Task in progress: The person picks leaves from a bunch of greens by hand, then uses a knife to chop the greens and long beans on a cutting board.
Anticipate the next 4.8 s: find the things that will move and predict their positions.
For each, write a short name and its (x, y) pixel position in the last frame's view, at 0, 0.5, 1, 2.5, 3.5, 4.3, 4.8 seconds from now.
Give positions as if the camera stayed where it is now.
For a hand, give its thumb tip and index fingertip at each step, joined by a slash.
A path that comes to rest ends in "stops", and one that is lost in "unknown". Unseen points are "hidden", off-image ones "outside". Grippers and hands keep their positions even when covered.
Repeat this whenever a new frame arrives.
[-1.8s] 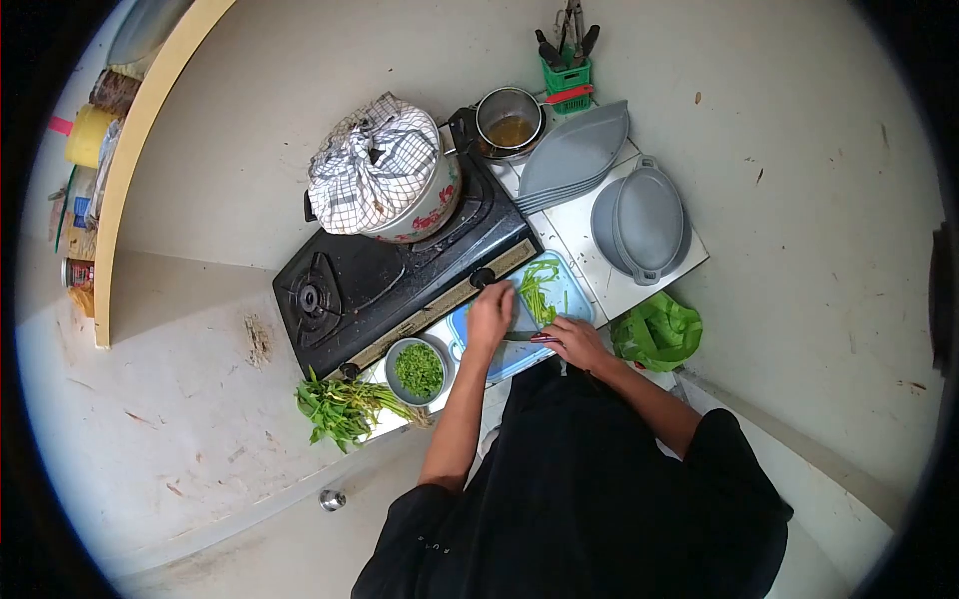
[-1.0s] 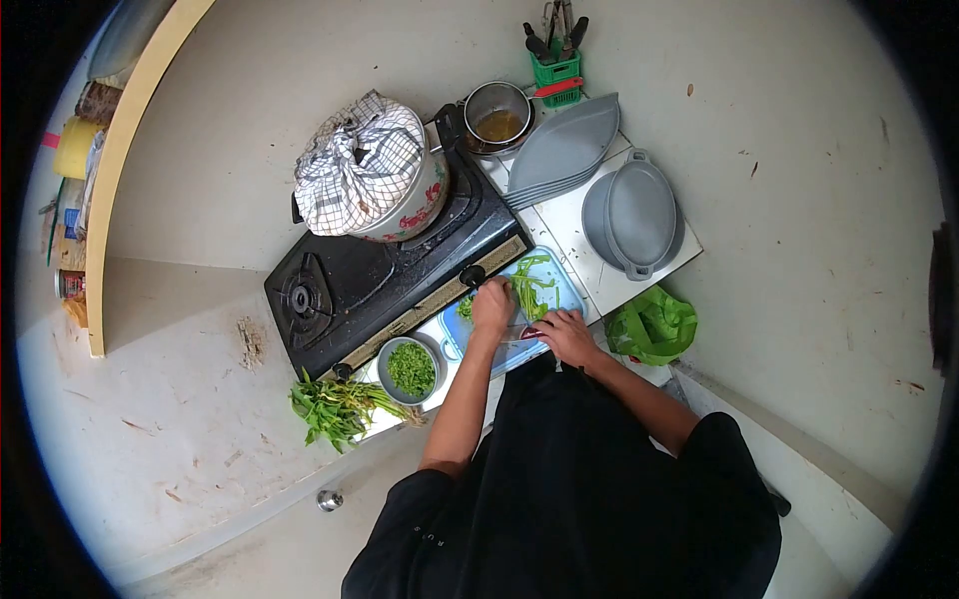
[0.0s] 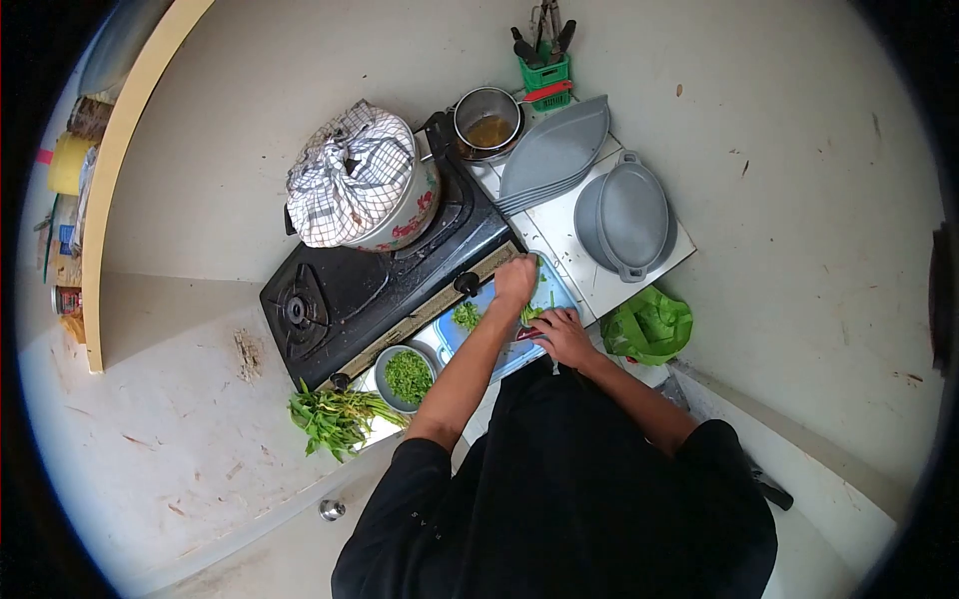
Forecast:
kitchen knife with red-black handle: (521, 334) (521, 334) (521, 334) (521, 334) (521, 334) (505, 335) (498, 330)
small bunch of green stems: hidden hidden (520, 280) (513, 313) (503, 320) (462, 342) (451, 348)
left hand: (530, 265)/(529, 262) (533, 267)/(532, 264) (519, 274)/(521, 271) (506, 317)/(503, 311) (502, 325)/(503, 318) (457, 336)/(459, 328) (448, 347)/(447, 341)
right hand: (535, 342)/(530, 322) (532, 346)/(529, 323) (533, 323)/(534, 305) (517, 312)/(517, 310) (507, 324)/(503, 301) (528, 344)/(526, 323) (523, 333)/(523, 324)

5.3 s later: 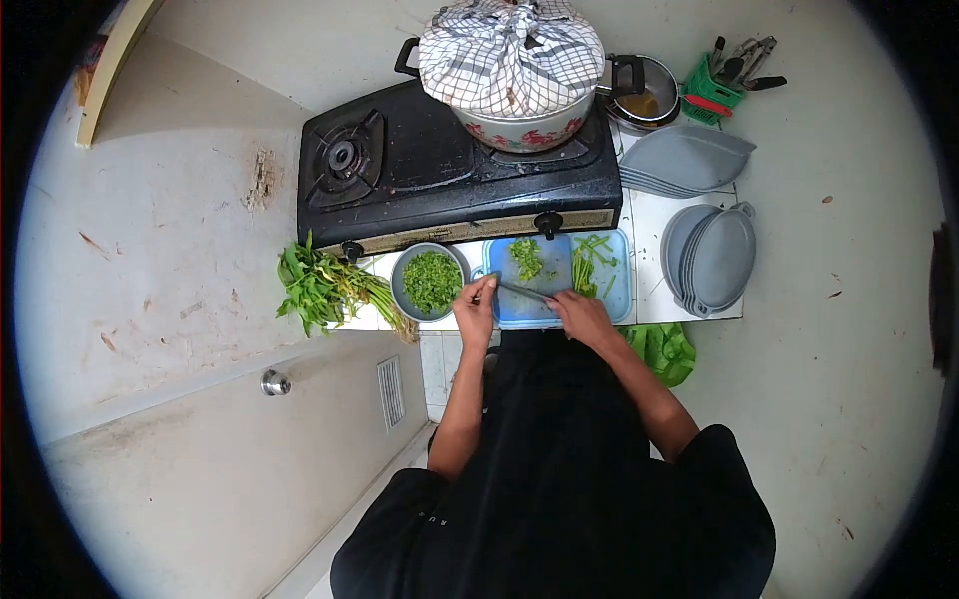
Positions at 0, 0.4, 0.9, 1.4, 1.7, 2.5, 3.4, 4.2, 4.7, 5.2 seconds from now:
kitchen knife with red-black handle: (535, 295) (552, 274) (536, 289) (534, 280) (533, 290) stops
small bunch of green stems: (493, 282) (512, 279) (509, 282) (511, 280) (509, 281) (508, 282) (515, 277) hidden hidden hidden
left hand: (492, 282)/(489, 278) (510, 284)/(508, 278) (509, 288)/(508, 280) (509, 288)/(509, 281) (508, 288)/(508, 281) (506, 289)/(507, 281) (511, 283)/(512, 276) (508, 286)/(511, 278) (504, 288)/(510, 279) (504, 285)/(504, 272)
right hand: (552, 306)/(556, 303) (567, 290)/(571, 289) (555, 308)/(560, 309) (547, 301)/(556, 301) (549, 310)/(556, 308) stops

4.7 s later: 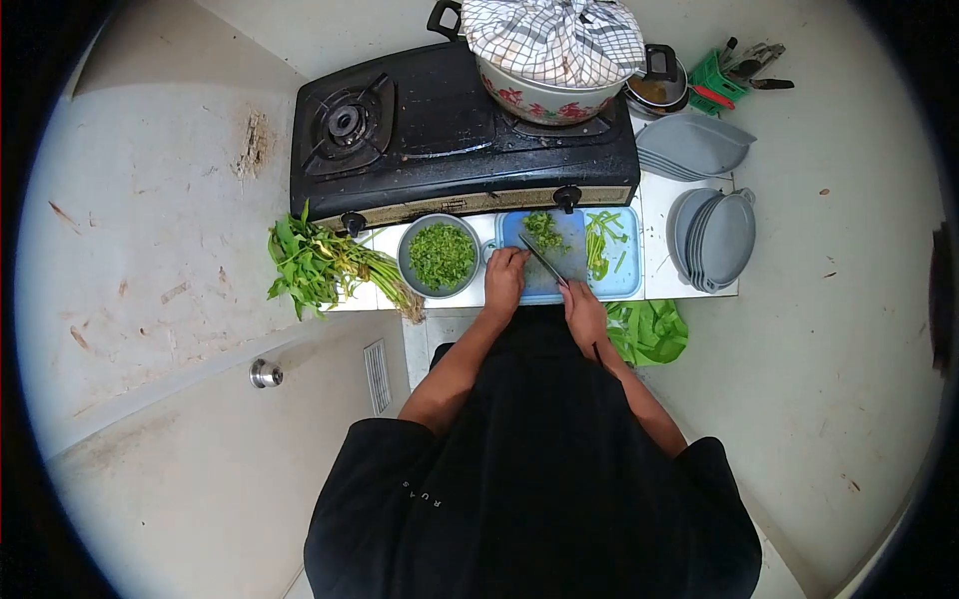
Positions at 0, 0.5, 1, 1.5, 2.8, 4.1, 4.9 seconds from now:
kitchen knife with red-black handle: (548, 267) (549, 262) (544, 261) (543, 265) (550, 267) (580, 250) (586, 257)
left hand: (520, 263)/(526, 253) (521, 259)/(521, 246) (521, 260)/(521, 249) (521, 261)/(520, 254) (521, 258)/(524, 249) (527, 237)/(526, 223) (532, 247)/(545, 225)
right hand: (564, 288)/(565, 286) (567, 286)/(566, 282) (556, 284)/(562, 285) (557, 288)/(558, 286) (562, 291)/(566, 290) (594, 270)/(595, 272) (607, 278)/(611, 279)

